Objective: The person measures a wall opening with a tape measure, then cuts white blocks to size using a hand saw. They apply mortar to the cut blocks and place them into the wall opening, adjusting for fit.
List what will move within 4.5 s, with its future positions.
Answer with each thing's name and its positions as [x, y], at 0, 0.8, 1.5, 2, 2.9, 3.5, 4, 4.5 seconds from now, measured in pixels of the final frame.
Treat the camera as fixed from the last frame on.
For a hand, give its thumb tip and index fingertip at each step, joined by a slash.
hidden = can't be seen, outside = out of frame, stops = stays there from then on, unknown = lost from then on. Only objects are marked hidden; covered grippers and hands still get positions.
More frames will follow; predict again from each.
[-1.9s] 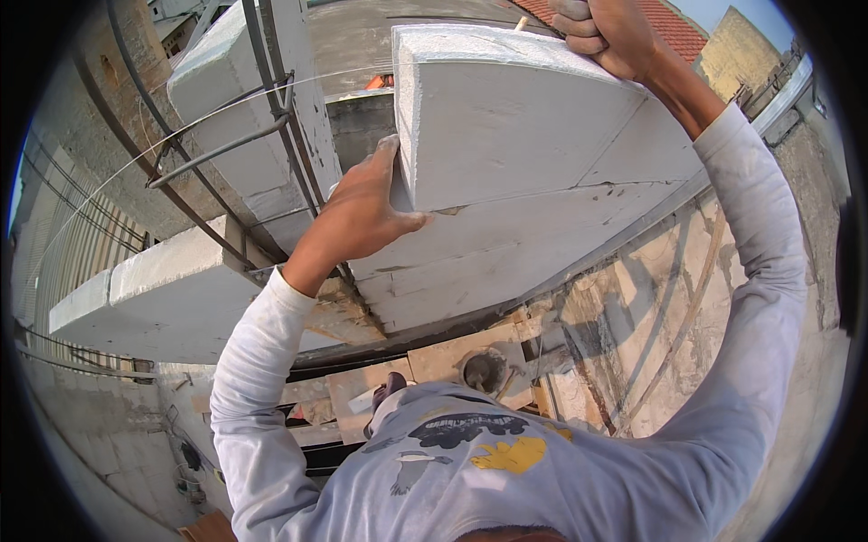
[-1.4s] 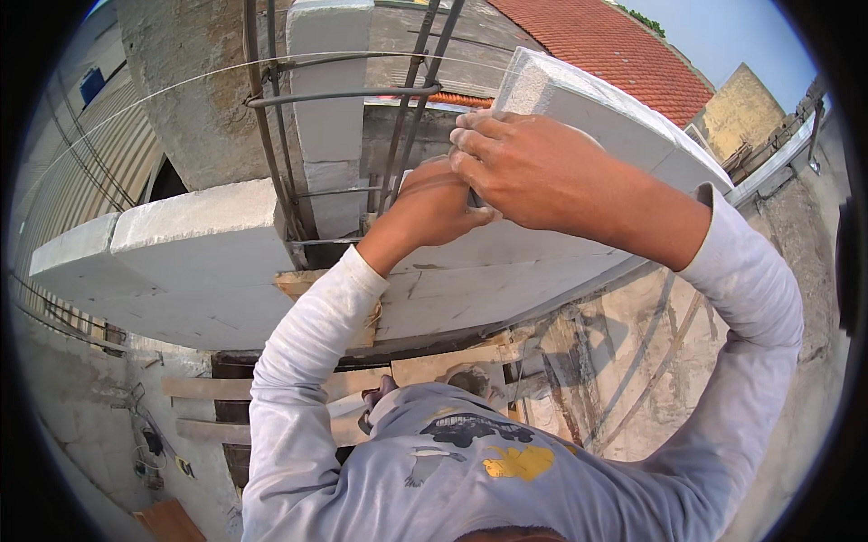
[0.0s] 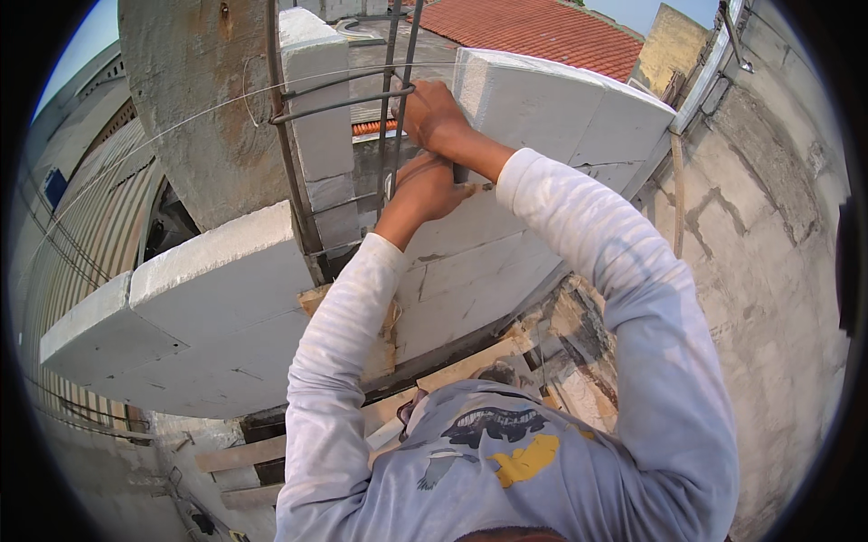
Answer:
left hand: [470, 188]/[454, 159] [466, 191]/[431, 136] [466, 191]/[426, 155] [468, 194]/[424, 151] [481, 368]/[488, 356] [439, 410]/[436, 402] [448, 482]/[441, 459] [406, 525]/[412, 499]
right hand: [403, 116]/[404, 110] [553, 281]/[553, 280] [545, 355]/[546, 354] [541, 361]/[542, 358] [461, 479]/[455, 478] [412, 540]/[405, 535] outside outside

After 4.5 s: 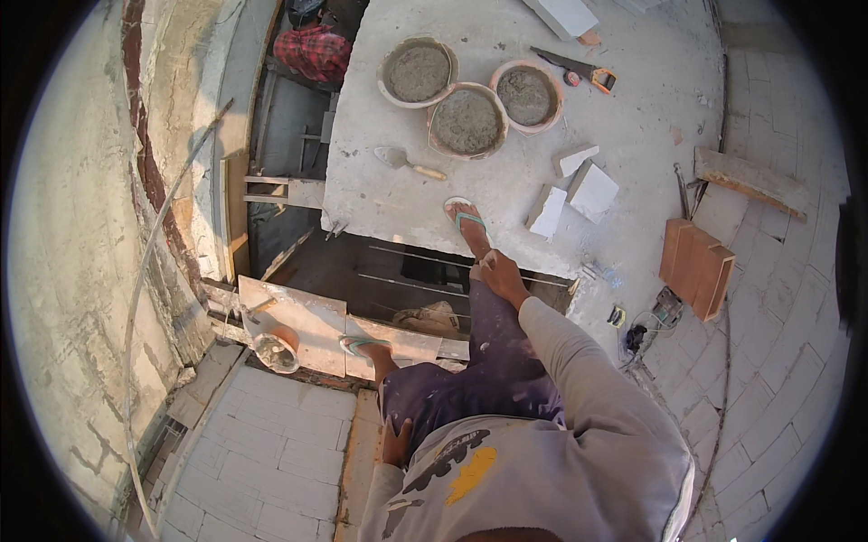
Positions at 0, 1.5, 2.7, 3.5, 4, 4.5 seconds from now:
tape measure with yellow blade: [572, 79] [459, 189] outside [218, 520] [221, 484] [227, 485]
left hand: [410, 420]/[390, 414] [408, 310]/[400, 299] outside outside unknown
right hand: [484, 261]/[490, 259] [462, 180]/[454, 169] outside [225, 532]/[224, 531] [227, 493]/[226, 490] [232, 492]/[232, 491]

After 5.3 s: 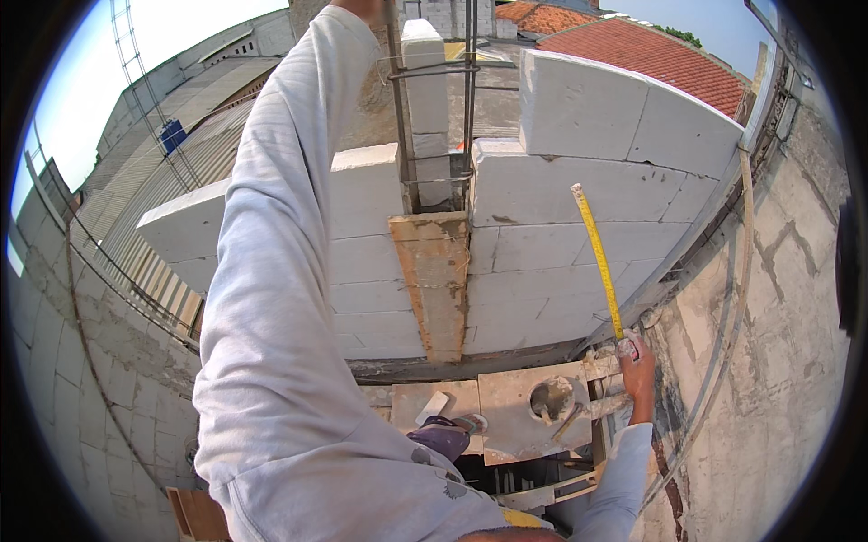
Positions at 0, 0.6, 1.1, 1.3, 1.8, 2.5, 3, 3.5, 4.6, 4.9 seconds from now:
tape measure with yellow blade: [628, 350] [681, 190] [682, 133] [681, 124] [675, 114] [666, 105] [662, 103] hidden [685, 196] [652, 333]
right hand: [624, 347]/[626, 334] [672, 192]/[674, 172] [676, 134]/[673, 115] [676, 126]/[672, 109] [668, 115]/[666, 97] [658, 107]/[656, 88] [655, 105]/[655, 88] [646, 104]/[646, 86] [677, 194]/[680, 175] [646, 336]/[652, 315]

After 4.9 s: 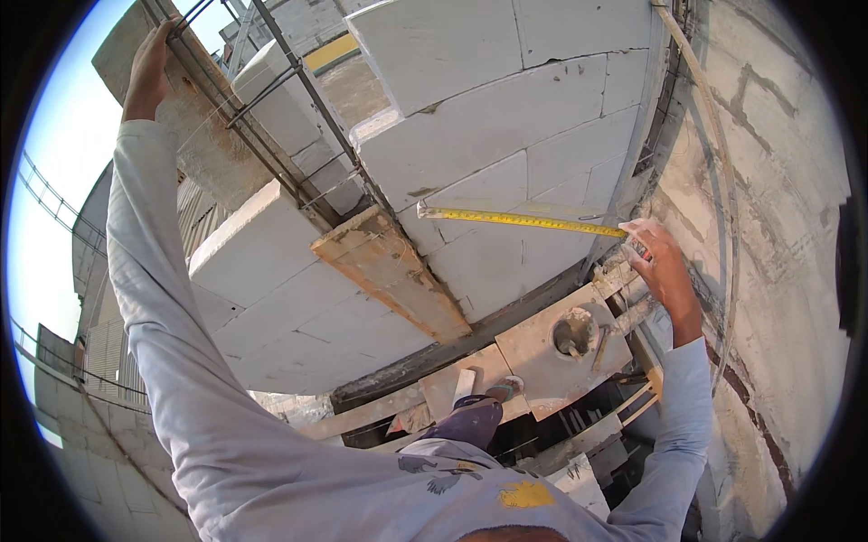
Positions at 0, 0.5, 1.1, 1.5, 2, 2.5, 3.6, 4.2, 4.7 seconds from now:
tape measure with yellow blade: [636, 245] [573, 466] outside outside outside outside outside outside hidden
left hand: [166, 21]/[174, 16] [242, 2]/outside outside outside outside outside outside outside unknown
right hand: [630, 252]/[628, 225] [565, 469]/[582, 458] outside outside unknown

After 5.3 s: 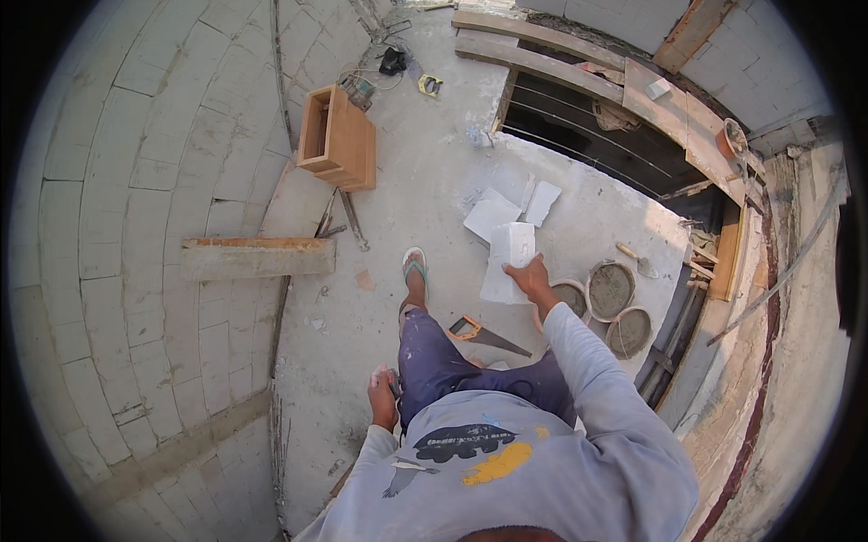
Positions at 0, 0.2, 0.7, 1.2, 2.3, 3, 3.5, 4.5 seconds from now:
tape measure with yellow blade: [391, 385] [332, 305] [392, 249] [461, 223] [476, 194] [478, 191] [484, 190] [476, 190]
small white block: [511, 260] [521, 228] [502, 215] [487, 217] stops
left hand: [383, 369]/[389, 366] [340, 297]/[340, 296] [402, 251]/[396, 244] [470, 228]/[468, 204] [477, 196]/[478, 195] stops
right hand: [503, 267]/[537, 256] [507, 246]/[536, 239] [490, 217]/[508, 211] [472, 221]/[470, 226] [509, 211]/[515, 210] [505, 211]/[509, 205] [507, 212]/[513, 209] [501, 209]/[507, 204]

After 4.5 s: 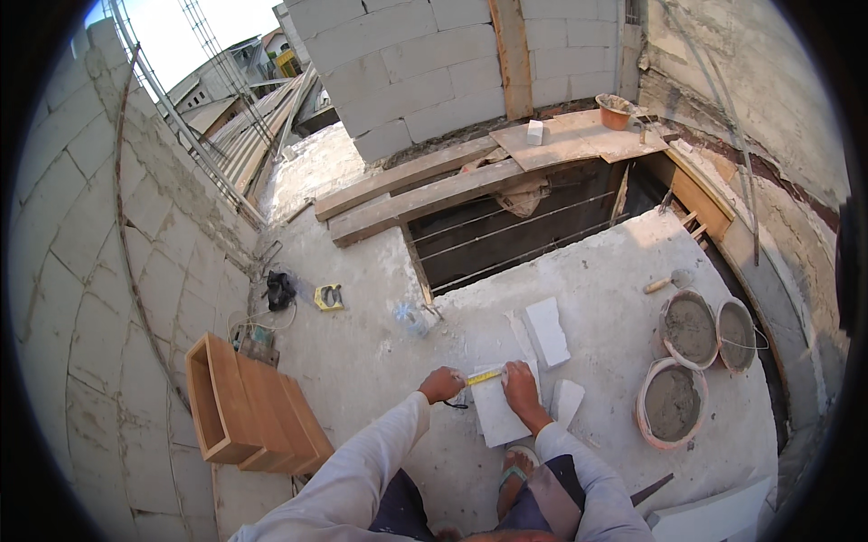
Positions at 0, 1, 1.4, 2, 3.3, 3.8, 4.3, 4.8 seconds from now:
tape measure with yellow blade: [457, 382] [450, 338] [389, 32] outside outside outside outside outside
left hand: [464, 382]/[465, 383] [469, 338]/[463, 341] [419, 63]/[412, 87] outside outside outside outside outside
right hand: [504, 378]/[507, 367] [555, 346]/[564, 327] [707, 65]/[709, 68] outside outside outside outside outside

